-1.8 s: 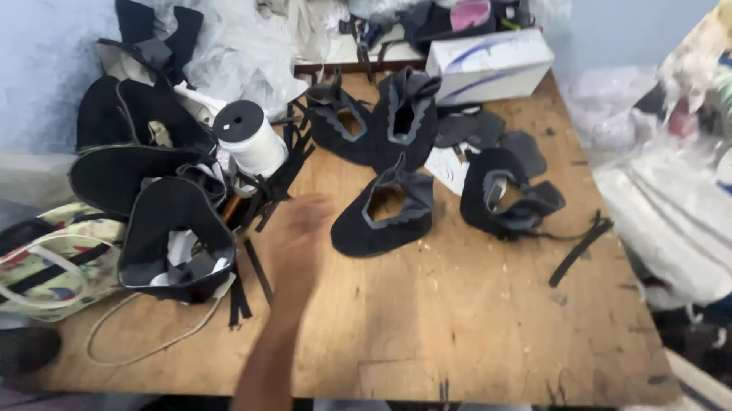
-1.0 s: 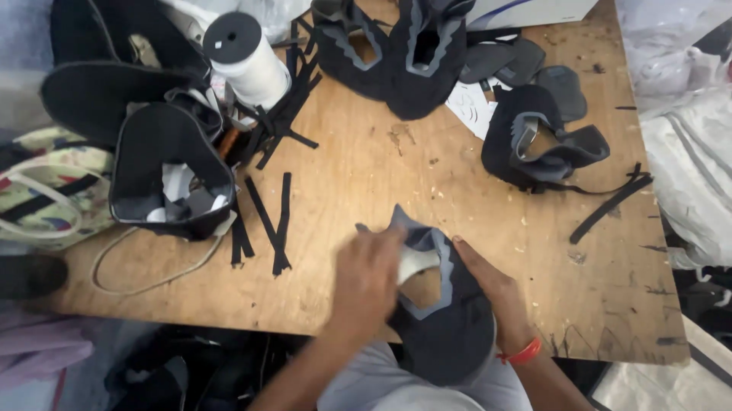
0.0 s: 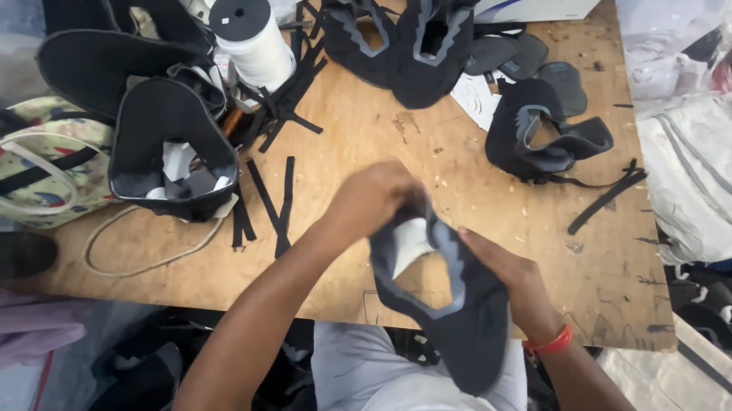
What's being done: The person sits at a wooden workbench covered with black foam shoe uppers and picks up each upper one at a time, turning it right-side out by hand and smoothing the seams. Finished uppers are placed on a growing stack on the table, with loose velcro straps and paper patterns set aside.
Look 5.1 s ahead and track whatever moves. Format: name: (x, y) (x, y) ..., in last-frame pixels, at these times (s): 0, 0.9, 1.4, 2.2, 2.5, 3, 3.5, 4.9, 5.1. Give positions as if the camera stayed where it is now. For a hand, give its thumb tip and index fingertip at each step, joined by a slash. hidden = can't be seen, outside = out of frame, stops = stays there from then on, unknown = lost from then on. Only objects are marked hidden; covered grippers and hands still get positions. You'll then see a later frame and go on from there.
black shoe upper with grey trim: (446, 295) (402, 198) (425, 176) (403, 164) (422, 167) (425, 196) (427, 209) (416, 195) (417, 196)
left hand: (404, 198)/(422, 189) (407, 231)/(406, 206) (404, 210)/(408, 198) (431, 222)/(417, 194) (420, 216)/(408, 192) (427, 213)/(427, 193) (427, 230)/(432, 196) (405, 230)/(410, 207) (403, 220)/(407, 207)
right hand: (487, 265)/(469, 226) (403, 241)/(394, 225) (427, 211)/(430, 194) (396, 201)/(396, 197) (413, 172)/(413, 161) (425, 207)/(421, 201) (431, 222)/(428, 190) (427, 230)/(416, 208) (428, 234)/(419, 209)

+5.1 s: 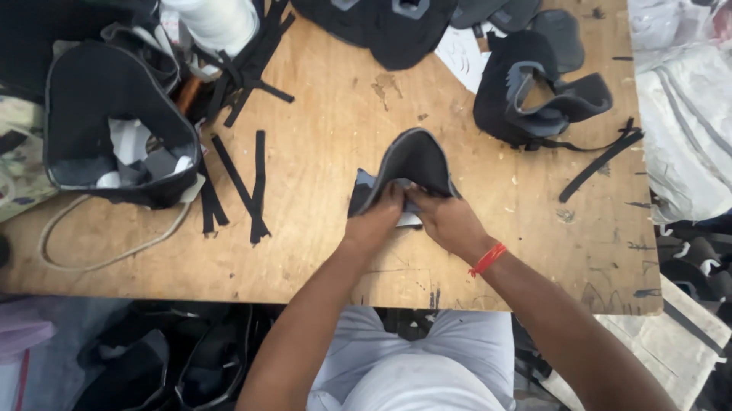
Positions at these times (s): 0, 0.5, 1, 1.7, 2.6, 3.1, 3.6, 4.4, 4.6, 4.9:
black shoe upper with grey trim: (406, 174) (417, 191) (416, 175) (359, 180) (364, 188) (373, 173) (370, 178) (378, 205) (377, 203) (389, 199)
left hand: (392, 199)/(396, 184) (423, 216)/(420, 185) (388, 230)/(397, 216) (359, 202)/(371, 181) (376, 196)/(382, 182) (383, 195)/(385, 196) (375, 199)/(380, 194) (377, 228)/(381, 195) (377, 228)/(376, 197) (390, 255)/(390, 231)
right hand: (419, 214)/(409, 187) (428, 223)/(416, 188) (439, 198)/(425, 185) (392, 204)/(392, 184) (409, 210)/(388, 190) (409, 204)/(398, 193) (405, 208)/(397, 191) (388, 259)/(393, 214) (398, 250)/(396, 220) (385, 222)/(376, 204)

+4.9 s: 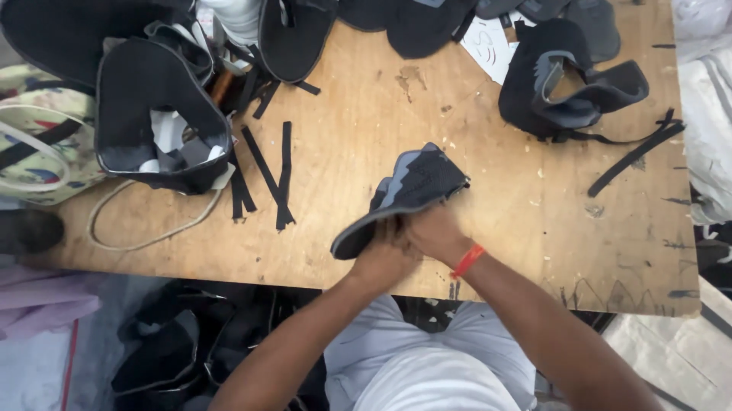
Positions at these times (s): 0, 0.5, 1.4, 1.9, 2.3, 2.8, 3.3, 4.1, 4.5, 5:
black shoe upper with grey trim: (406, 194) (372, 205) (430, 185) (437, 188) (438, 191) (444, 187) (442, 191) (444, 190) (429, 185) hidden
black shoe upper with grey trim: (565, 82) (565, 82) (565, 82) (565, 82) (565, 82) (565, 82) (565, 82) (565, 82) (565, 82) (546, 92)
left hand: (406, 248)/(407, 225) (422, 239)/(427, 209) (400, 208)/(396, 185) (408, 205)/(408, 192) (411, 227)/(406, 206) (415, 215)/(412, 202) (429, 243)/(418, 205) (435, 274)/(430, 216) (445, 258)/(460, 229) (349, 292)/(357, 250)
right hand: (402, 215)/(394, 198) (422, 187)/(404, 165) (425, 201)/(415, 185) (413, 201)/(415, 172) (428, 192)/(420, 178) (432, 190)/(425, 176) (451, 205)/(441, 194) (434, 204)/(427, 194) (413, 224)/(397, 210) (526, 142)/(534, 112)

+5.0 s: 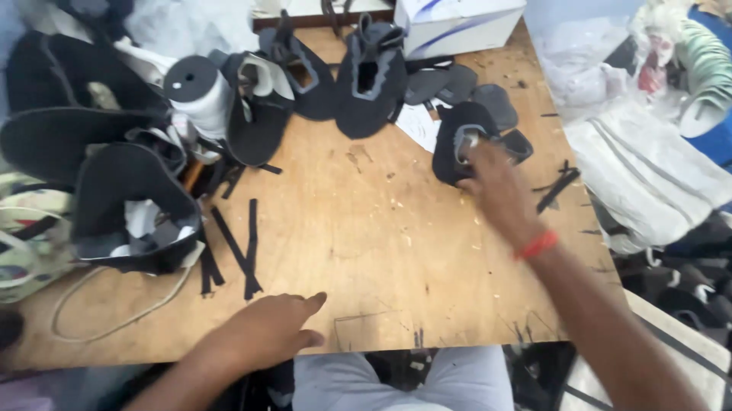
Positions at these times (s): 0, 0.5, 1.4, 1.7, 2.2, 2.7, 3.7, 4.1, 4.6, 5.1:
black shoe upper with grey trim: (475, 145) (414, 217) (373, 219) (376, 215) (370, 221) (381, 209) (381, 233) (373, 220) (367, 240) (372, 233)
left hand: (317, 346)/(324, 303) (413, 288)/(399, 243) (371, 271)/(359, 238) (364, 252)/(365, 244) (384, 262)/(372, 233) (384, 265)/(371, 240) (394, 263)/(388, 258) (362, 243)/(367, 236) (361, 283)/(365, 272) (365, 264)/(370, 238)
right hand: (460, 189)/(462, 164) (449, 198)/(451, 190) (388, 245)/(380, 231) (379, 248)/(382, 229) (372, 239)/(372, 234) (377, 233)/(382, 230) (383, 252)/(379, 250) (397, 279)/(389, 269) (387, 259)/(370, 235) (390, 267)/(376, 241)

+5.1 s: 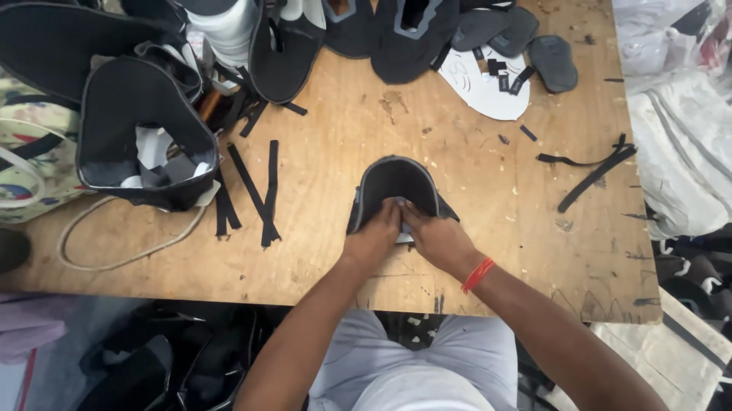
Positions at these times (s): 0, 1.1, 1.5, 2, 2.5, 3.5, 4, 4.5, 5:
black shoe upper with grey trim: (398, 194) (414, 207) (426, 204) (360, 211) (375, 216) (381, 210) (379, 215) (382, 224) (362, 235)
left hand: (389, 227)/(398, 199) (392, 253)/(401, 233) (429, 241)/(427, 229) (373, 212)/(375, 204) (394, 212)/(396, 192) (392, 204)/(403, 190) (375, 237)/(380, 210) (385, 264)/(382, 237) (400, 270)/(402, 239)
right hand: (415, 233)/(404, 204) (433, 219)/(424, 210) (399, 247)/(395, 224) (398, 221)/(393, 211) (408, 228)/(397, 214) (401, 235)/(400, 217) (388, 268)/(388, 224) (392, 243)/(384, 223) (387, 241)/(380, 208)

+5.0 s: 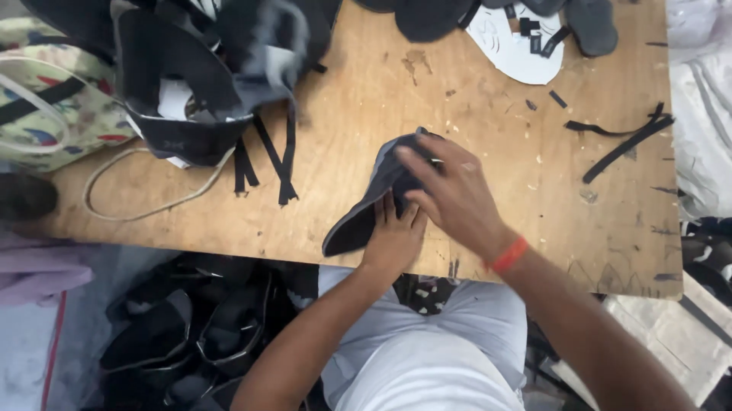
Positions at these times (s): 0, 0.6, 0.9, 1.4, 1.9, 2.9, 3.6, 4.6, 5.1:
black shoe upper with grey trim: (383, 194) (423, 184) (448, 187) (450, 186) (444, 185) (444, 181) (442, 182) (448, 192) (447, 183)
left hand: (418, 234)/(421, 204) (415, 210)/(415, 186) (412, 193)/(413, 178) (416, 195)/(417, 171) (410, 196)/(412, 174) (404, 211)/(404, 193) (418, 223)/(412, 195) (436, 274)/(428, 213) (441, 267)/(432, 223)
right hand: (410, 197)/(405, 163) (416, 237)/(410, 229) (429, 195)/(420, 177) (444, 193)/(431, 171) (427, 205)/(423, 174) (432, 175)/(429, 156) (442, 194)/(427, 174) (432, 201)/(422, 182) (418, 208)/(405, 195)

